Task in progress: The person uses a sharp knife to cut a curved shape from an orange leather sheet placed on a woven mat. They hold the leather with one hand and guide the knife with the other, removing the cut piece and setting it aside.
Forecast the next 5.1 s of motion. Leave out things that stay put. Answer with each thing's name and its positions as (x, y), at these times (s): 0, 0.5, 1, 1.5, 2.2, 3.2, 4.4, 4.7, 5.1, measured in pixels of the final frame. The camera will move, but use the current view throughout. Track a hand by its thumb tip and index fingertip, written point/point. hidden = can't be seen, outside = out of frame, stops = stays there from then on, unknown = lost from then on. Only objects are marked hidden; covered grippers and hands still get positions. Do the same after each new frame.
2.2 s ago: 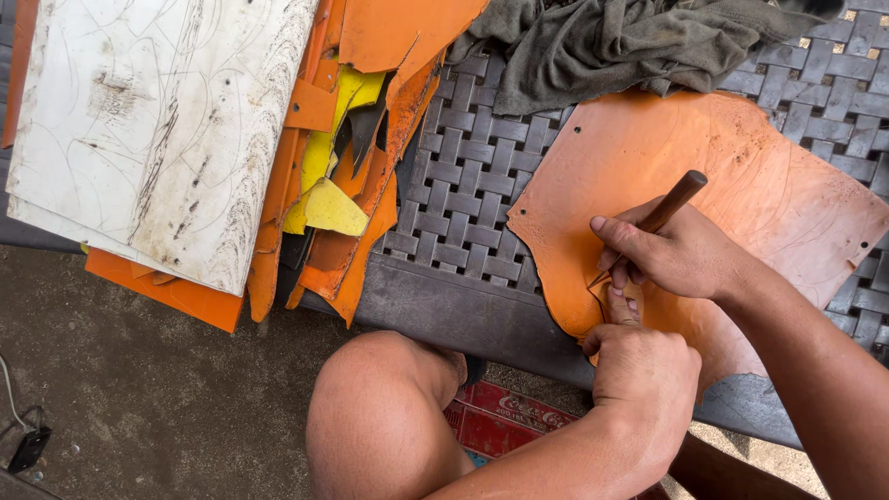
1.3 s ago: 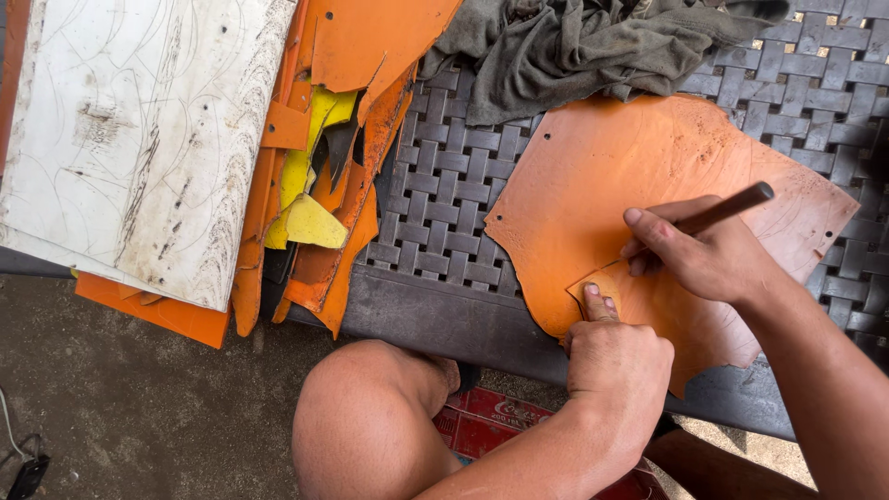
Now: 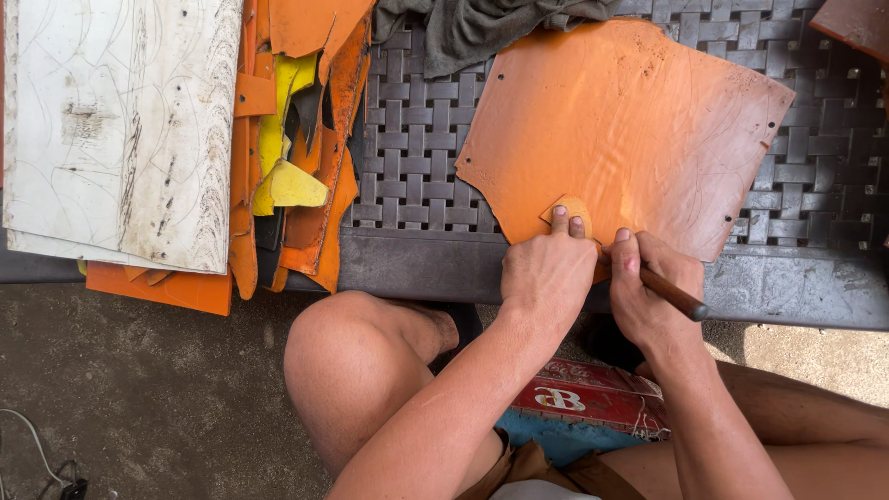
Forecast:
wooden-handled knife: (650, 281) (676, 352) (587, 357) (613, 354) (565, 213) (551, 256) (704, 271) (680, 272) (669, 276)
small curved orange leather piece: (568, 218) (572, 208) (564, 211) (556, 215) (590, 266) (591, 272) (565, 210) (589, 235) (592, 237)
left hand: (571, 258)/(570, 223) (578, 245)/(569, 255) (596, 240)/(595, 239) (589, 255)/(584, 245) (637, 268)/(624, 255) (641, 263)/(632, 236) (615, 244)/(606, 244) (596, 253)/(581, 223) (600, 267)/(587, 226)
right hand: (624, 233)/(619, 257) (647, 299)/(618, 306) (564, 324)/(572, 303) (586, 325)/(588, 316) (527, 233)/(554, 250) (534, 254)/(545, 251) (646, 269)/(674, 253) (620, 289)/(669, 259) (614, 287)/(656, 266)

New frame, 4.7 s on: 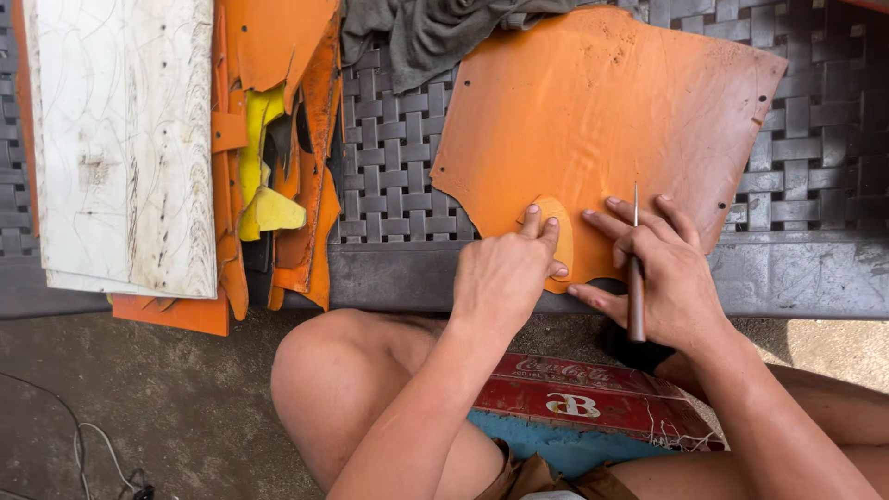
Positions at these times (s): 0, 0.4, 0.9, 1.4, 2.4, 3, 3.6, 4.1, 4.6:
wooden-handled knife: (636, 275) (628, 279) (624, 280) (623, 280) (722, 240) (526, 204) (519, 224) (538, 208) (551, 144)
small curved orange leather piece: (553, 239) (557, 240) (554, 240) (553, 240) (549, 225) (562, 268) (564, 270) (565, 263) (557, 246)
left hand: (558, 257)/(546, 228) (562, 271)/(551, 230) (559, 272)/(550, 232) (560, 272)/(549, 231) (543, 257)/(541, 228) (625, 257)/(612, 258) (619, 264)/(607, 257) (614, 272)/(603, 260) (604, 277)/(598, 260)
right hand: (579, 293)/(624, 263) (573, 291)/(615, 269) (570, 293)/(617, 276) (571, 292)/(615, 277) (684, 206)/(663, 218) (484, 231)/(526, 252) (496, 252)/(537, 253) (500, 228)/(532, 215) (511, 168)/(536, 194)

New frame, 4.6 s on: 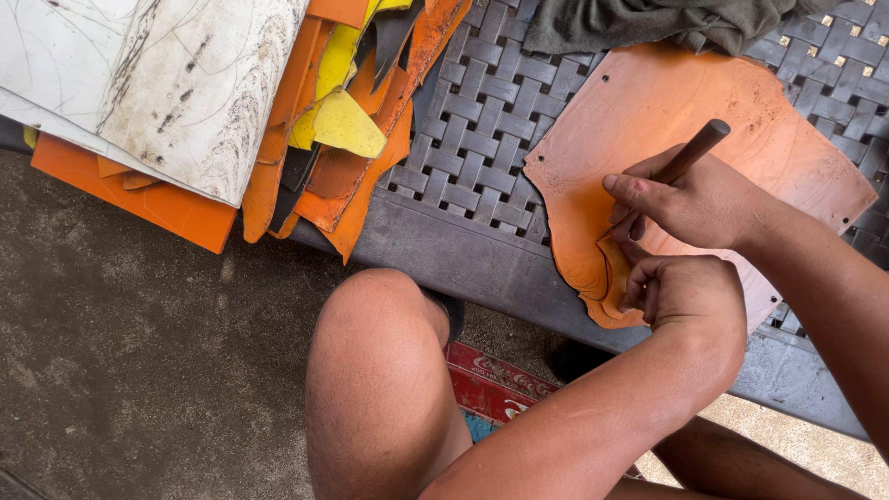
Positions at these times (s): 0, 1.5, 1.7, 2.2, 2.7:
wooden-handled knife: (667, 174) (748, 326) (750, 330) (832, 334) (822, 304)
small curved orange leather piece: (615, 278) (544, 246) (528, 232) (498, 212) (490, 212)
large orange leather sheet: (690, 178) (690, 178) (690, 178) (690, 178) (705, 202)
left hand: (653, 324)/(650, 304) (520, 283)/(505, 232) (513, 269)/(494, 236) (470, 232)/(457, 195) (678, 190)/(581, 140)
right hand: (613, 184)/(620, 219) (687, 329)/(739, 312) (686, 333)/(741, 313) (788, 299)/(825, 321) (803, 277)/(831, 295)

